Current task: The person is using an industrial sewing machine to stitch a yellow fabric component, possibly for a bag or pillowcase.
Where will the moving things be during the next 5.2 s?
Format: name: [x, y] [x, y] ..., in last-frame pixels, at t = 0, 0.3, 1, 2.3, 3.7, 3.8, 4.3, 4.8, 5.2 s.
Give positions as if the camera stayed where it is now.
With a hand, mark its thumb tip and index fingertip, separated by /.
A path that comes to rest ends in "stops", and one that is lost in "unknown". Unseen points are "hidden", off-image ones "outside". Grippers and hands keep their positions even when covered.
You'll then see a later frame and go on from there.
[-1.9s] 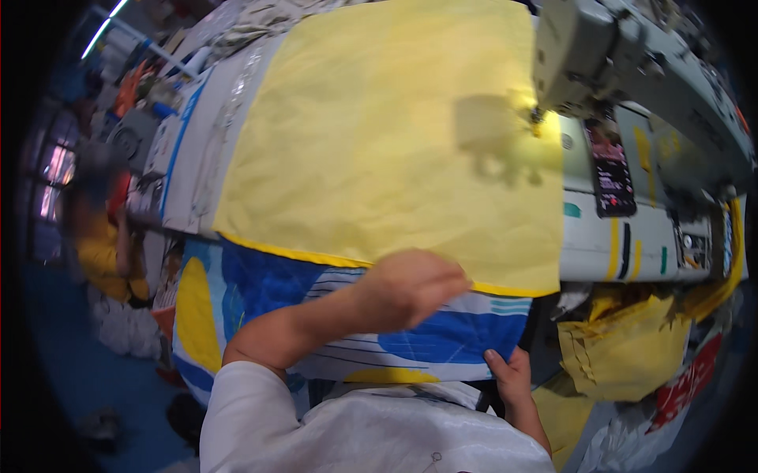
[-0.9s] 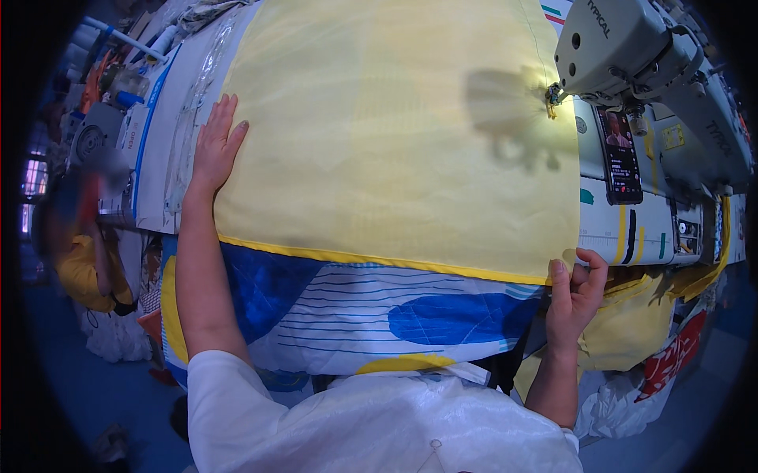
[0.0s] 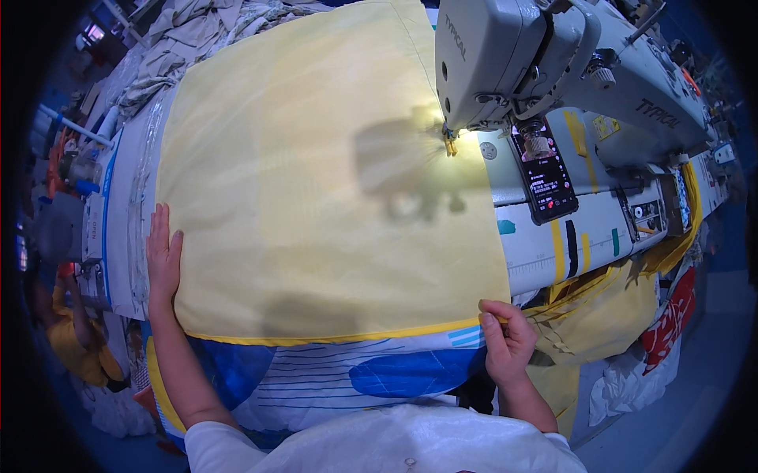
large pale yellow fabric panel: [320, 177] [316, 169] [318, 125] [250, 142] [306, 104] stops
smaller hemmed yellow fabric panel: [687, 225] [687, 225] [687, 225] [687, 225] [713, 212] [711, 263] [580, 398] [292, 404] [301, 289]
blue patterned quilted fabric panel: [332, 376] [334, 365] [325, 310] [281, 287] [299, 271] stops
left hand: [177, 234]/[165, 206] [174, 217]/[165, 191] unknown
right hand: [486, 317]/[485, 304] [493, 300]/[486, 286] [489, 237]/[481, 223] [647, 261]/[649, 255] [727, 305]/[729, 304] [699, 344]/[699, 343] [678, 443]/[676, 442] [573, 350]/[577, 348] [489, 185]/[492, 173]

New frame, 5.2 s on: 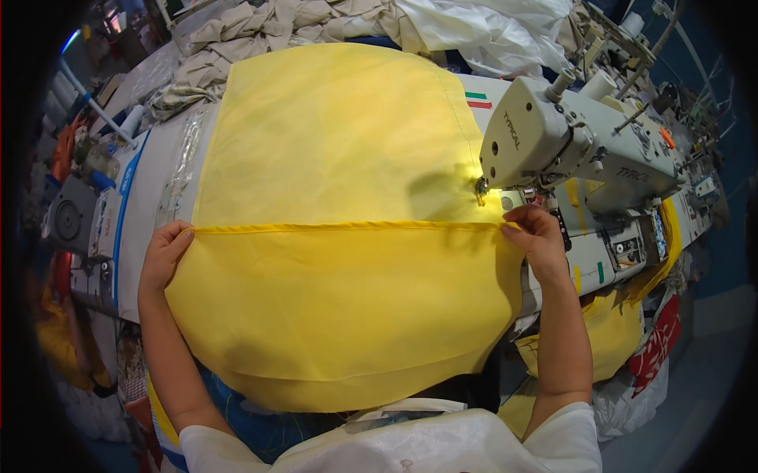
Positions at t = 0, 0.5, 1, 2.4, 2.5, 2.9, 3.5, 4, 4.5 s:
smaller hemmed yellow fabric panel: [343, 310] [354, 285] [359, 281] [348, 310] [350, 303] [355, 306] [364, 299] [360, 303] [356, 304]
left hand: [188, 230]/[193, 237] [205, 211]/[206, 216] [173, 280]/[171, 265] [238, 385]/[241, 381] [239, 382]/[241, 379] [228, 367]/[232, 357] [221, 360]/[226, 350] [227, 374]/[228, 359] [235, 367]/[234, 355]
right hand: [506, 229]/[508, 219] [499, 210]/[513, 208] [515, 329]/[530, 314] [503, 349]/[496, 344] [502, 347]/[494, 340] [497, 352]/[491, 348] [486, 353]/[480, 348] [480, 354]/[478, 337] [482, 354]/[476, 344]

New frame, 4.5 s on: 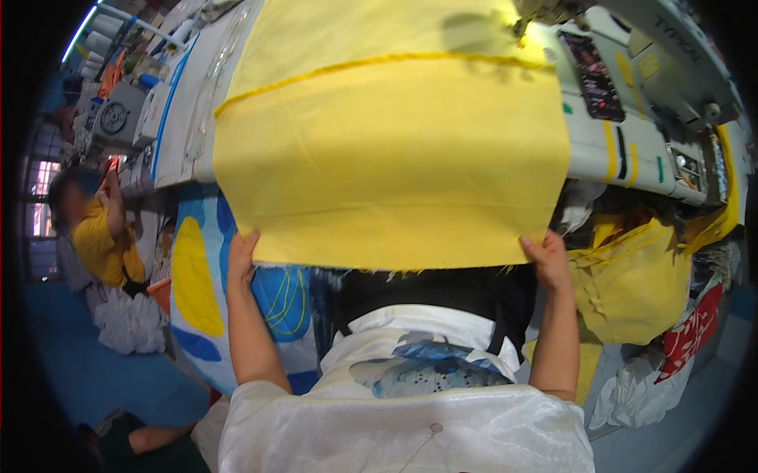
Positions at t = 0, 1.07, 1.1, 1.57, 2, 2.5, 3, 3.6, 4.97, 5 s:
smaller hemmed yellow fabric panel: [391, 163] [390, 165] [389, 164] [390, 170] [396, 180] [386, 159] [380, 159] [388, 163] [375, 173] [375, 173]
left hand: [256, 228]/[259, 218] [219, 211]/[217, 206] [216, 203]/[209, 197] [495, 109]/[496, 71] [382, 89]/[392, 61] [222, 112]/[220, 114] [204, 111]/[208, 111] [231, 111]/[229, 117] stops
right hand: [522, 239]/[517, 228] [513, 244]/[510, 230] [513, 244]/[509, 230] [516, 248]/[511, 237] [531, 240]/[532, 227] [567, 93]/[566, 76] [560, 93]/[569, 87] [557, 81]/[568, 62] [564, 81]/[568, 72] [565, 80]/[569, 71]

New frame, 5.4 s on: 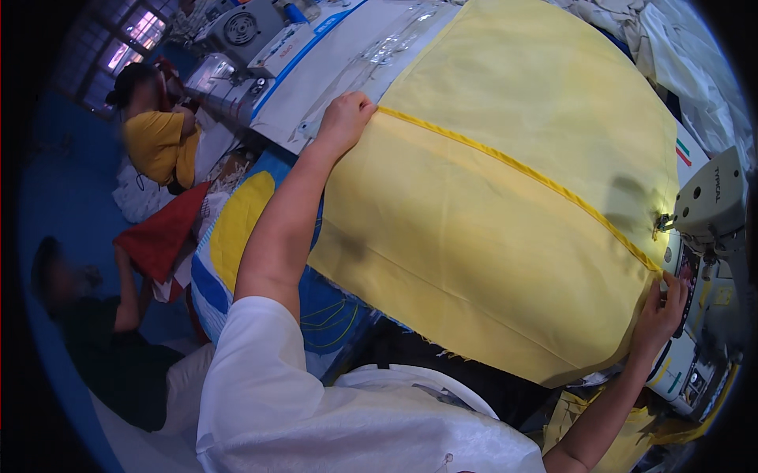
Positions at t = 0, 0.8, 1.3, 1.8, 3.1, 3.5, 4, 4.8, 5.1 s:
large pale yellow fabric panel: [551, 95] [551, 95] [551, 95] [551, 95] [551, 95] [551, 95] [551, 95] [564, 110] [564, 102]
smaller hemmed yellow fabric panel: [480, 248] [483, 252] [500, 258] [496, 263] [518, 282] [550, 274] [548, 271] [562, 257] [568, 245]
left hand: [372, 107]/[365, 109] [336, 242]/[346, 242] [323, 233]/[331, 221] [430, 204]/[437, 190] [619, 270]/[639, 265] [622, 273]/[638, 264] [616, 277]/[638, 268] [619, 253]/[641, 239] [625, 240]/[648, 227]
right hand: [659, 285]/[664, 277] [560, 370]/[569, 355] [551, 368]/[552, 359] [543, 371]/[543, 361] [525, 406]/[531, 394] [651, 293]/[669, 278] [656, 281]/[667, 264] [643, 275]/[653, 249] [639, 273]/[645, 260]

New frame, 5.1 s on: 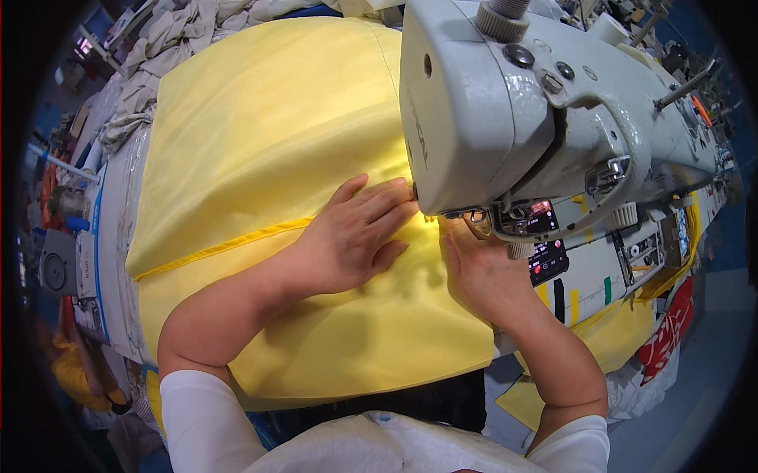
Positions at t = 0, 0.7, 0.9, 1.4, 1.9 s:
large pale yellow fabric panel: [278, 130] [274, 119] [272, 125] [272, 97] [239, 131]
smaller hemmed yellow fabric panel: [326, 313] [313, 306] [315, 310] [307, 288] [307, 292]
left hand: [395, 246]/[415, 207] [205, 327]/[180, 294] [206, 325]/[183, 291] [192, 271]/[173, 240] [413, 395]/[440, 359]
right hand: [453, 250]/[452, 229] [459, 368]/[460, 348] [459, 382]/[452, 376] [459, 372]/[443, 377] [456, 363]/[441, 366]

